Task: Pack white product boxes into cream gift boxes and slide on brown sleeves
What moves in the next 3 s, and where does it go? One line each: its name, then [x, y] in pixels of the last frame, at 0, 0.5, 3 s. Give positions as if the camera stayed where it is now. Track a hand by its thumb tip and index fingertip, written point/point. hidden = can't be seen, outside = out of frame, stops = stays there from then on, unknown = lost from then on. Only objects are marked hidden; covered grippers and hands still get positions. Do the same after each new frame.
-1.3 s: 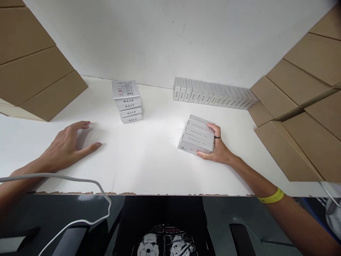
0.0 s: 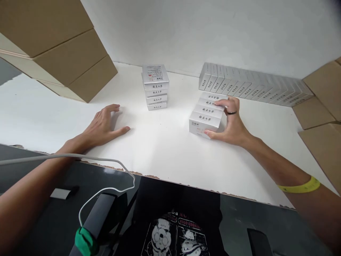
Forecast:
bunch of four white product boxes: [208, 115] [189, 95] [188, 92]
left hand: [129, 128]/[120, 108] [129, 130]/[121, 109] [128, 127]/[124, 117]
right hand: [204, 134]/[214, 106] [189, 124]/[187, 96] [186, 83]/[209, 52]

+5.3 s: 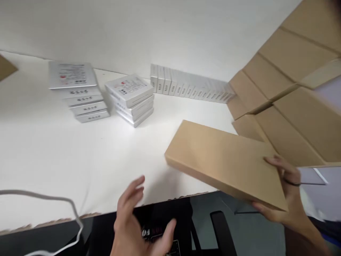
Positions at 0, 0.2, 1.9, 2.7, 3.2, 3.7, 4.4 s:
brown gift box with cream interior: [226, 162] [188, 167] [200, 155] [200, 155] [201, 152] [200, 154] [199, 157]
white product box: [73, 78] [73, 78] [77, 81] [163, 107] [178, 149] [184, 164] [184, 164]
white product box: [84, 100] [84, 100] [84, 100] [84, 100] [84, 100] [76, 89] [197, 144]
left hand: [162, 223]/[148, 194] [155, 197]/[146, 184] [113, 99]/[82, 83] [167, 113]/[158, 70] [203, 171]/[196, 159] [98, 96]/[52, 79] [195, 142]/[192, 112]
right hand: [249, 194]/[276, 160] [217, 192]/[227, 163] [219, 193]/[221, 194] [216, 181]/[232, 174] [214, 179]/[221, 167] [213, 179]/[221, 168] [211, 178]/[220, 167]

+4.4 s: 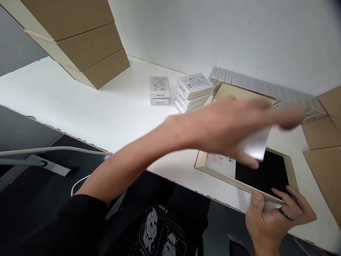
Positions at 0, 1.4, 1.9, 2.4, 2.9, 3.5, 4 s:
brown gift box with cream interior: [245, 162] [242, 157] [243, 157] [241, 156] [244, 166] [247, 155] [245, 152]
white product box: [256, 144] [222, 161] stops
white product box: [160, 87] [161, 85] [164, 82] [155, 77] [189, 107] [261, 171] [261, 171]
left hand: [255, 140]/[262, 110] [165, 95]/[154, 86] [171, 92]/[158, 81] [165, 77]/[149, 67] unknown
right hand: [252, 192]/[270, 187] [250, 194]/[272, 183] [251, 195]/[269, 185] [250, 193]/[269, 186] [251, 192]/[271, 185] [251, 190]/[282, 187] [237, 187]/[235, 156]

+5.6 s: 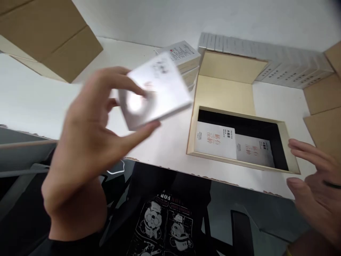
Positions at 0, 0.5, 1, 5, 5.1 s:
brown gift box with cream interior: [237, 132] [237, 132] [237, 132] [247, 141] [247, 141]
white product box: [155, 91] [263, 138] [256, 149] hidden hidden
left hand: [161, 126]/[154, 103] [249, 184]/[263, 136] [233, 160]/[232, 127] [206, 175]/[208, 107] [207, 175]/[209, 107]
right hand: [282, 176]/[289, 150] [308, 180]/[301, 147] [241, 164]/[233, 135] [287, 195]/[289, 171] [287, 198]/[287, 174]

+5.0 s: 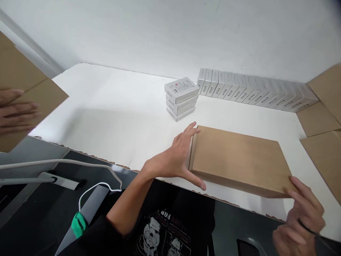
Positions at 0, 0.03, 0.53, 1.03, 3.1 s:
brown gift box with cream interior: [239, 161] [239, 161] [239, 160] [239, 159] [235, 153]
left hand: [206, 191]/[206, 130] [206, 191]/[207, 130] [205, 193]/[207, 133] [207, 192]/[202, 128] [203, 182]/[208, 132]
right hand: [288, 218]/[285, 192] [287, 221]/[282, 195] [269, 217]/[285, 192] [253, 203]/[294, 205] [306, 164]/[295, 147]

